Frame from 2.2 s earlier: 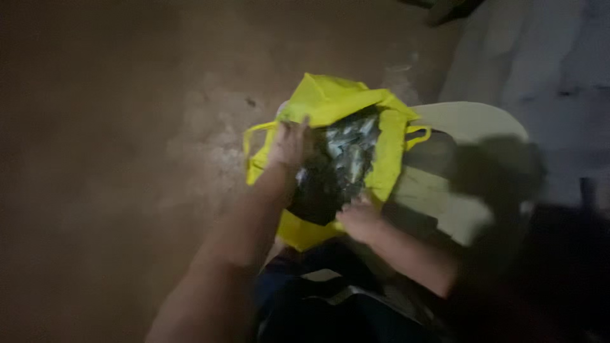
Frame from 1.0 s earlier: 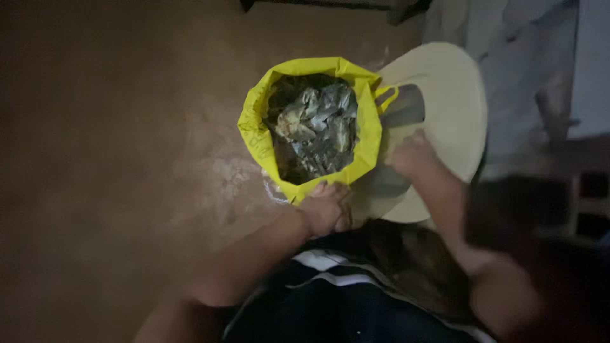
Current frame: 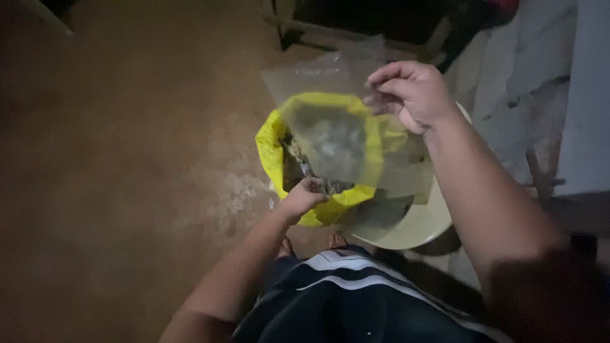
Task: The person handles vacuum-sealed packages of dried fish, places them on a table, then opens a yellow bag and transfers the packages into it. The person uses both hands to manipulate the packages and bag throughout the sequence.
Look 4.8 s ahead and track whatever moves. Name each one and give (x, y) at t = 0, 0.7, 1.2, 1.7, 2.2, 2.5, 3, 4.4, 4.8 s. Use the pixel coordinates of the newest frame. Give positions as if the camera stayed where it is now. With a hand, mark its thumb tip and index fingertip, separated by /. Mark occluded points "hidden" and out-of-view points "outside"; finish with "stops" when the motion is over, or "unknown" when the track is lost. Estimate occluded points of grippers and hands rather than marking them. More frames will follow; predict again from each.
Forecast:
clear plastic bag: (338, 129) (306, 71) (321, 102) (296, 119) (317, 105) (316, 107) (311, 112) (230, 118) (262, 115)
left hand: (327, 197)/(325, 186) (247, 111)/(268, 102) (215, 102)/(216, 102) (194, 85)/(190, 82) (208, 95)/(214, 95) (223, 116)/(226, 122) (223, 122)/(222, 135) (178, 108)/(185, 105) (195, 116)/(202, 119)
right hand: (384, 83)/(377, 80) (384, 75)/(393, 61) (391, 146)/(408, 117) (386, 130)/(381, 129) (402, 112)/(399, 113) (404, 116)/(401, 115) (395, 116)/(391, 119) (427, 116)/(423, 117) (372, 164)/(378, 156)

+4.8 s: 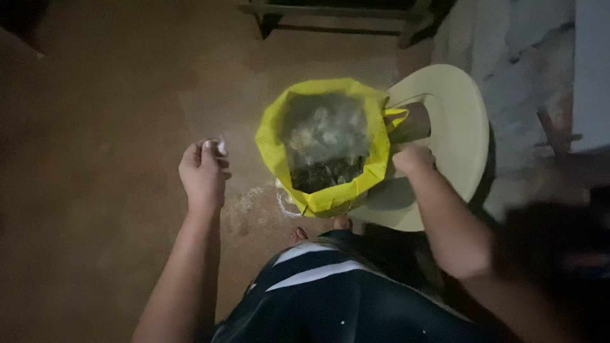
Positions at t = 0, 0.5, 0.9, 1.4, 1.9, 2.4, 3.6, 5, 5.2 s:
clear plastic bag: (276, 129) (261, 145) (255, 152) (269, 163) (304, 41) (300, 42) (328, 136) (292, 144) (299, 145)
clear plastic bag: hidden hidden hidden (401, 184) (405, 158) (402, 137) (413, 137) hidden hidden
left hand: (208, 143)/(215, 143) (194, 157)/(203, 161) (195, 164)/(191, 158) (226, 160)/(230, 149) (233, 119)/(253, 103) (245, 113)/(250, 105) (299, 161)/(316, 146) (217, 156)/(222, 152) (218, 159)/(224, 160)
right hand: (395, 157)/(399, 147) (392, 167)/(408, 155) (394, 170)/(411, 171) (411, 154)/(400, 139) (429, 68)/(408, 50) (411, 81)/(396, 67) (436, 147)/(441, 141) (360, 148)/(356, 144) (368, 144)/(366, 140)

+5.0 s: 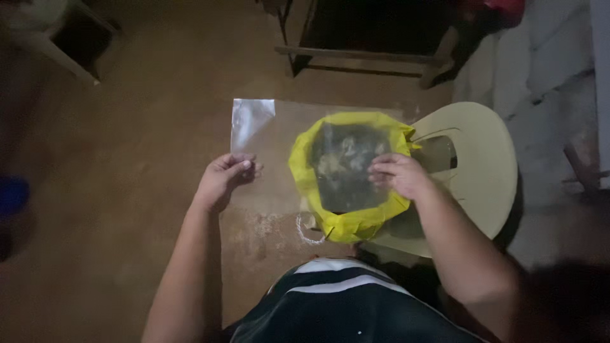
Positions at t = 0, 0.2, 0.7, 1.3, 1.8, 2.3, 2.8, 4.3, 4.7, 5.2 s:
clear plastic bag: (316, 157) (322, 159) (330, 164) (265, 143) (268, 155) (294, 182) (299, 179) (320, 160) (321, 176) (324, 181)
left hand: (248, 162)/(252, 159) (247, 166)/(252, 168) (256, 175)/(263, 176) (266, 153)/(269, 163) (267, 166)/(282, 175) (297, 167)/(303, 178) (278, 173)/(272, 172) (327, 184)/(322, 189) (302, 171)/(298, 166) (303, 178)/(303, 160)
right hand: (380, 166)/(376, 162) (388, 161)/(386, 158) (405, 157)/(404, 157) (273, 185)/(285, 142) (270, 199)/(283, 153) (311, 176)/(301, 167) (332, 178)/(334, 163) (331, 167)/(331, 144) (300, 181)/(294, 176) (291, 190)/(281, 178)

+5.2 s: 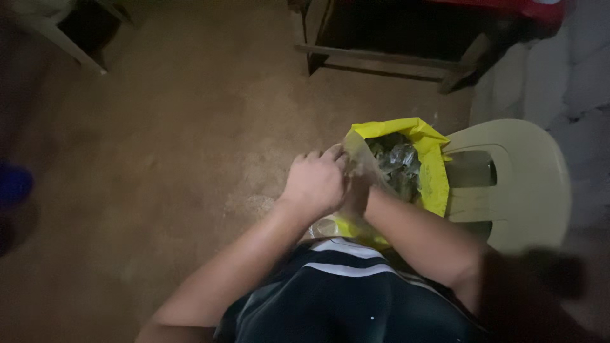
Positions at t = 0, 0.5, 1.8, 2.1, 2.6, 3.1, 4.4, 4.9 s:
clear plastic bag: (357, 181) (360, 168) (333, 175) (317, 183) (301, 186) (313, 185) (302, 190) (304, 186)
pale dried fish pieces: hidden hidden hidden (358, 162) (352, 171) (354, 161) (351, 184) (351, 184)
left hand: (344, 178)/(343, 160) (345, 191)/(360, 154) (303, 165)/(315, 149) (290, 173)/(299, 155) (275, 180)/(284, 162) (285, 173)/(293, 155) (289, 168)/(282, 171) (288, 169)/(291, 163)
right hand: (318, 188)/(308, 175) (338, 196)/(326, 169) (368, 165)/(364, 156) (382, 160)/(381, 158) (357, 186)/(363, 179) (367, 174)/(368, 173) (380, 170)/(380, 159) (377, 176)/(379, 175)

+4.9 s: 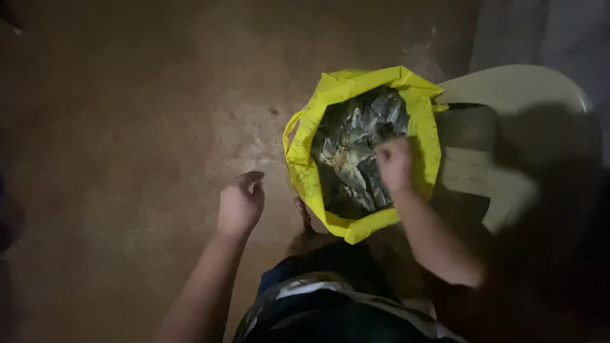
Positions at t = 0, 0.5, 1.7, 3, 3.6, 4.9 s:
clear plastic bag: (281, 200) (298, 186) (304, 218) (304, 224) (306, 230) (302, 233)
pale dried fish pieces: (345, 162) (351, 162) (333, 160) (338, 157) (334, 172) (323, 176)
left hand: (257, 184)/(261, 172) (283, 189)/(287, 180) (326, 178)/(325, 171) (326, 174)/(324, 162) (323, 178)/(323, 166) (308, 180)/(306, 176)
right hand: (376, 152)/(378, 150) (356, 148)/(353, 136) (344, 144)/(340, 140) (363, 137)/(358, 128) (341, 146)/(337, 138) (379, 160)/(380, 149)

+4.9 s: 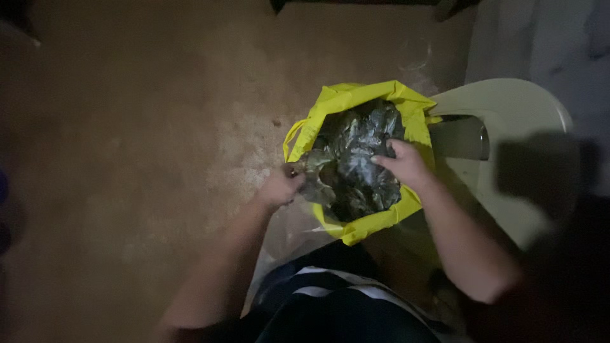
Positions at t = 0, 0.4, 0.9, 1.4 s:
pale dried fish pieces: (319, 173) (331, 160) (337, 149) (336, 156)
dark dried fish piece: (367, 167) (371, 166) (379, 165) (396, 112)
left hand: (304, 175)/(302, 173) (330, 171)/(332, 158) (314, 152)/(324, 161) (312, 156)/(320, 162)
right hand: (371, 159)/(373, 149) (341, 176)/(346, 154) (340, 186)/(330, 170) (430, 136)/(421, 124)

